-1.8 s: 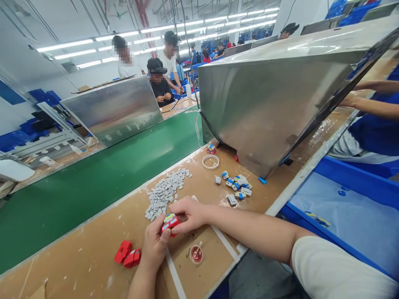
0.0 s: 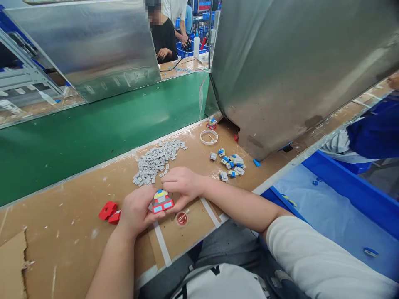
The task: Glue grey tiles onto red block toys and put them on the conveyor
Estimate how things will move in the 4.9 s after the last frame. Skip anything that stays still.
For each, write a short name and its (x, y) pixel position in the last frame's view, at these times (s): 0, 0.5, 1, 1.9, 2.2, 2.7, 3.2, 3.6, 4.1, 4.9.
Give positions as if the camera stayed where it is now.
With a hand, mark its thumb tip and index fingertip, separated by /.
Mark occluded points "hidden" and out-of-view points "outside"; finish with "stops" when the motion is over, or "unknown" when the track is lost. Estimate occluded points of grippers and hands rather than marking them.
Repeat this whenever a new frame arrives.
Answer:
red block toy with blue and yellow head: (162, 203) (161, 200) (126, 191) (123, 195) (144, 190) (149, 177) (163, 124) (158, 105) stops
red block toy body: (108, 210) (108, 210) (108, 210) (108, 210) (108, 210) (108, 210) (108, 210) (108, 210) (111, 191) (162, 186)
left hand: (165, 212)/(159, 201) (171, 200)/(165, 177) (116, 179)/(133, 182) (93, 191)/(130, 177) (123, 179)/(145, 185) (112, 181)/(141, 184) (145, 185)/(168, 178) (175, 193)/(181, 189) (172, 192)/(175, 192) (176, 190)/(167, 178)
right hand: (161, 212)/(170, 195) (163, 207)/(167, 188) (158, 188)/(165, 184) (157, 184)/(159, 178) (144, 202)/(138, 184) (128, 192)/(135, 190) (142, 127)/(147, 127) (124, 130)/(123, 128) (116, 200)/(107, 189) (180, 207)/(193, 210)

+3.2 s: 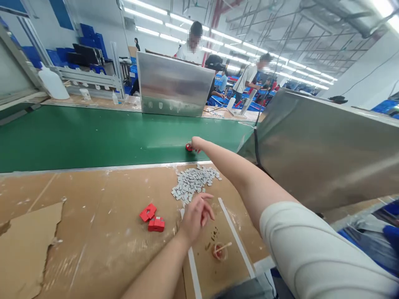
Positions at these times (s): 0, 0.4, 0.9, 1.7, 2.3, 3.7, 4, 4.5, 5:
red block toy with blue and yellow head: (190, 147) (268, 149) stops
red block toy body: (148, 213) (148, 213) (162, 192) (209, 205) (207, 203) (208, 210) stops
thin glue applicator stick: (224, 247) (224, 247) (224, 247) (221, 241) (227, 246) (229, 217) (233, 219) (238, 246) (230, 243)
left hand: (203, 198)/(214, 200) (222, 217)/(223, 216) (218, 215)/(217, 216) (222, 215)/(210, 199) (220, 212)/(210, 193) (213, 217)/(210, 208) (215, 218)/(210, 208) (214, 216)/(206, 201) (214, 216)/(207, 201)
right hand: (186, 145)/(189, 147) (174, 143)/(172, 141) (161, 202)/(156, 188) (216, 235)/(227, 243) (219, 242)/(237, 251) (224, 207)/(229, 219) (231, 207)/(234, 220) (226, 239)/(234, 242) (217, 236)/(222, 249)

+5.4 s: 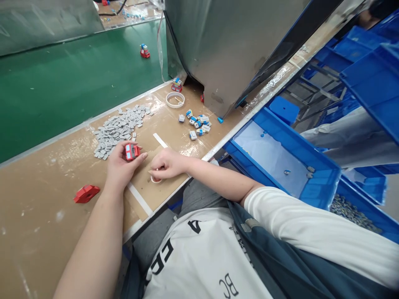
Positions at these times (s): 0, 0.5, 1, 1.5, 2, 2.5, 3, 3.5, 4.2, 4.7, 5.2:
red block toy body: (132, 152) (131, 152) (127, 153) (119, 152) (119, 154) (117, 154) (119, 155) stops
small grey tile: hidden hidden (136, 136) (125, 143) (125, 148) (120, 150) (123, 150) (125, 150) hidden hidden hidden
left hand: (148, 155)/(136, 145) (146, 154)/(137, 147) (141, 152)/(133, 146) (132, 150)/(122, 148) (129, 151)/(117, 150) stops
right hand: (146, 174)/(160, 178) (142, 127)/(143, 128) (135, 136)/(136, 135) (127, 143)/(120, 144) (123, 149)/(122, 150) (123, 153)/(118, 157) (120, 151)/(126, 149) (120, 149)/(129, 153) (120, 147)/(129, 152) (120, 147)/(130, 152) (121, 152)/(130, 155)

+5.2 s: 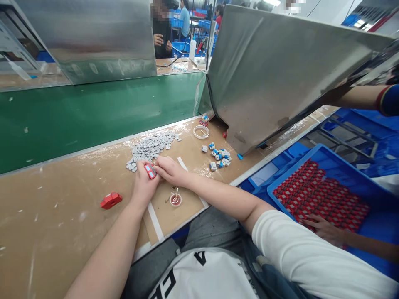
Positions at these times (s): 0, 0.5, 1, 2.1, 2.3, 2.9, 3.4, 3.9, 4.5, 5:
red block toy body: (150, 170) (152, 173) (150, 177) (149, 179) (149, 180) (150, 181) (148, 176) (150, 176) (146, 173) (148, 172)
left hand: (159, 170)/(150, 166) (160, 173)/(151, 166) (155, 174)/(150, 169) (153, 176)/(149, 171) (152, 176)/(149, 173) (153, 176)/(151, 174) (159, 176)/(150, 171) (161, 179)/(154, 172) (158, 174)/(148, 167) (153, 174)/(152, 165)
right hand: (152, 168)/(157, 172) (154, 171)/(158, 174) (152, 174)/(158, 177) (153, 178)/(157, 181) (154, 180)/(156, 182) (153, 179)/(158, 183) (153, 176)/(160, 178) (152, 175)/(163, 180) (152, 172)/(157, 175) (153, 174)/(153, 174)

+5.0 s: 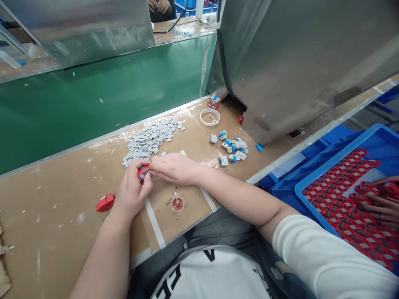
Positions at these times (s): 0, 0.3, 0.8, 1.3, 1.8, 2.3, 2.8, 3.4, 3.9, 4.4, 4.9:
red block toy body: (143, 172) (144, 175) (146, 179) (146, 174) (147, 172) (140, 165) (150, 170) (158, 172) (161, 175) stops
thin glue applicator stick: (176, 199) (176, 199) (176, 199) (176, 199) (176, 199) (176, 199) (176, 198) (176, 197) (174, 178) (168, 171) (166, 172)
left hand: (149, 175)/(148, 163) (150, 178)/(147, 166) (151, 179)/(148, 171) (150, 177)/(148, 166) (152, 176)/(148, 166) (136, 163)/(137, 156) (166, 176)/(159, 162) (173, 184)/(167, 162) (178, 188)/(171, 168) (179, 187)/(171, 168) (177, 185)/(170, 170)
right hand: (149, 175)/(150, 174) (153, 177)/(154, 177) (152, 180)/(155, 182) (153, 179)/(156, 179) (153, 178)/(154, 177) (158, 182)/(175, 181) (170, 204)/(180, 199) (172, 198)/(188, 200) (173, 168)/(194, 174) (165, 160)/(182, 169) (161, 163)/(179, 171)

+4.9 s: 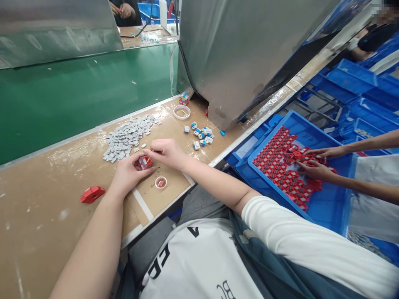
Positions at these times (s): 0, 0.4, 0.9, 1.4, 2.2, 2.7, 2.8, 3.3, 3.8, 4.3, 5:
red block toy body: (144, 163) (143, 161) (143, 160) (144, 162) (146, 162) (145, 162) (146, 161) (146, 162) (121, 154) (128, 153) (124, 157)
thin glue applicator stick: (148, 158) (149, 158) (160, 178) (159, 178) (148, 156) (150, 158) (150, 158) (150, 155) (162, 179) stops
blue and grey toy head: (194, 125) (194, 125) (194, 125) (194, 125) (194, 125) (194, 125) (194, 125) (194, 125) (194, 125) (188, 124) (128, 128)
left hand: (159, 168)/(152, 159) (158, 167)/(150, 156) (157, 166)/(150, 153) (157, 166)/(150, 154) (160, 167)/(151, 155) (159, 166)/(151, 155) (159, 167)/(152, 155) (159, 167)/(151, 156) (136, 149)/(124, 145) (141, 152)/(131, 147) (136, 153)/(125, 152)
right hand: (143, 151)/(159, 156) (148, 155)/(159, 159) (156, 176)/(172, 176) (154, 175)/(169, 176) (146, 145)/(164, 152) (145, 150)/(164, 156) (144, 150)/(163, 156) (147, 145)/(164, 152) (150, 157)/(161, 161) (184, 131)/(186, 126) (129, 125)/(129, 126)

